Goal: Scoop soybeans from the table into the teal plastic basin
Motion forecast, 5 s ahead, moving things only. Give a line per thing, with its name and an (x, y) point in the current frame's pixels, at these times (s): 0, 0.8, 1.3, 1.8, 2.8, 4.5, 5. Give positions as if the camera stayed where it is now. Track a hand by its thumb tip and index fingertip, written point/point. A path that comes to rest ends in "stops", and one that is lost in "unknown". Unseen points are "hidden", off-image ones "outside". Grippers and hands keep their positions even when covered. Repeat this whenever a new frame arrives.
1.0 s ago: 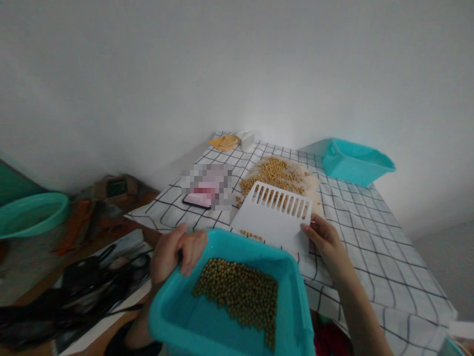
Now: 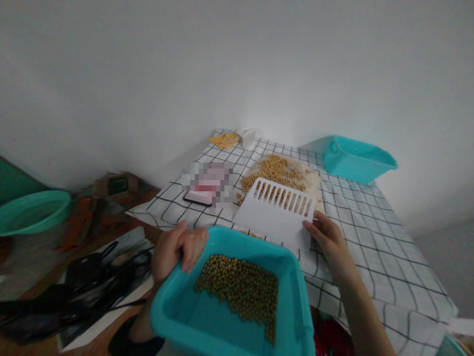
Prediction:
white slotted plastic scraper: (276, 213) (276, 214) (274, 217) (280, 211) (274, 215) (302, 197) (291, 199)
right hand: (303, 223)/(300, 218) (305, 224)/(301, 217) (302, 224)/(297, 217) (309, 223)/(305, 215) (303, 226)/(298, 216) (320, 215)/(319, 211) (311, 215)/(310, 212)

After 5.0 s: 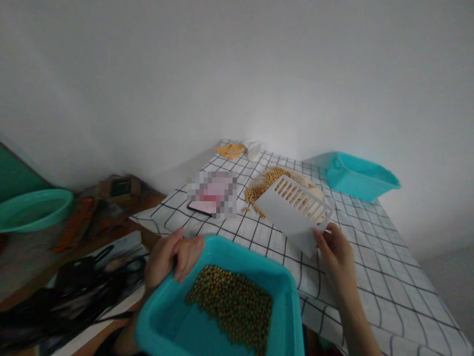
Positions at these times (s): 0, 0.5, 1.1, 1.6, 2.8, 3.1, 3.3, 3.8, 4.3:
white slotted plastic scraper: (295, 213) (295, 203) (282, 208) (280, 208) stops
right hand: (316, 231)/(314, 228) (314, 225)/(314, 221) (304, 227)/(304, 226) (303, 228)/(302, 226) stops

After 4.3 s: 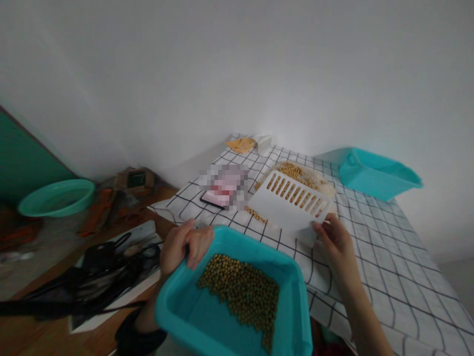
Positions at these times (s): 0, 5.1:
white slotted plastic scraper: (290, 206) (268, 221)
teal plastic basin with soybeans: (235, 294) (217, 302)
left hand: (194, 220)/(187, 271) (173, 227)/(165, 277)
right hand: (314, 223)/(312, 219) (294, 234)/(293, 233)

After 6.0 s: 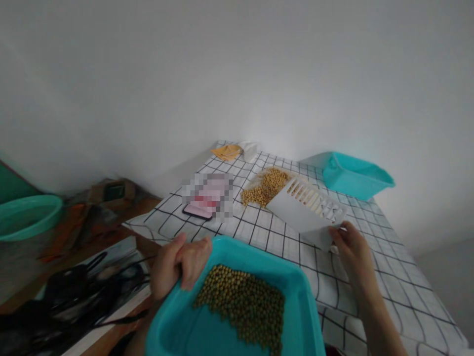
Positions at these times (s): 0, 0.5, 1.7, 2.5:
white slotted plastic scraper: (306, 210) (302, 202) (293, 202) (289, 207)
right hand: (327, 228)/(329, 226) (323, 219)/(323, 217) (316, 222)/(315, 220) (313, 224)/(312, 222)

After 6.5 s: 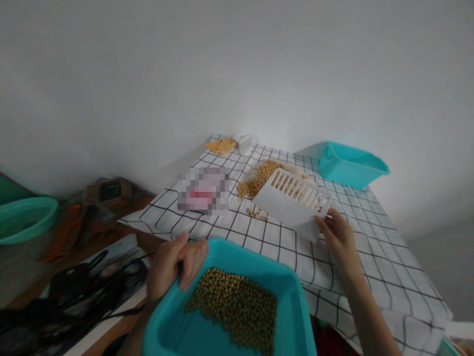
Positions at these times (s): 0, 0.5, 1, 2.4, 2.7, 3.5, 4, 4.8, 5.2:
white slotted plastic scraper: (292, 202) (290, 202) (288, 203) (285, 206) (283, 206) (269, 221) (283, 209) (307, 198) (300, 198)
teal plastic basin with soybeans: (230, 307) (228, 305) (228, 308) (238, 306) (238, 305) (237, 305) (237, 306) (234, 291) (234, 292)
left hand: (189, 239)/(181, 295) (181, 238)/(178, 292) (185, 239)/(182, 297) (195, 227)/(187, 281) (193, 228)/(184, 279) (189, 228)/(183, 281) (190, 229)/(182, 280) (190, 228)/(188, 279) (190, 228)/(188, 279)
right hand: (316, 217)/(314, 213) (315, 219)/(313, 214) (313, 219)/(312, 216) (310, 221)/(309, 217) (308, 221)/(307, 216) (299, 230)/(290, 222) (312, 223)/(305, 216) (324, 216)/(325, 212) (319, 217)/(318, 214)

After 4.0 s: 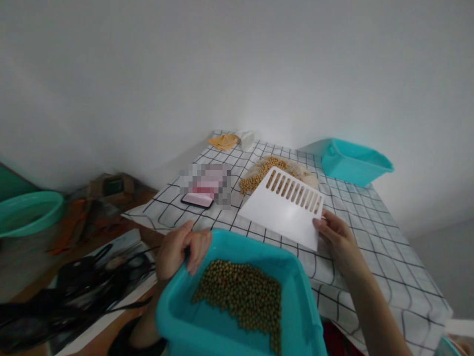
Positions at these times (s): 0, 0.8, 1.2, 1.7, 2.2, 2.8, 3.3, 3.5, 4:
white slotted plastic scraper: (284, 206) (309, 195) (302, 195) (296, 196) (309, 197) (293, 200) stops
teal plastic basin with soybeans: (239, 299) (236, 285) (236, 286) (236, 288) (238, 289) (242, 291) stops
left hand: (193, 224)/(185, 273) (193, 223)/(191, 272) (193, 223)/(190, 272) (194, 223)/(191, 270) (194, 222)/(192, 269) (198, 223)/(195, 272) stops
right hand: (313, 220)/(306, 213) (326, 213)/(326, 209) (321, 214)/(320, 211) (318, 215)/(317, 210) (329, 215)/(327, 210) (317, 219)/(315, 211) stops

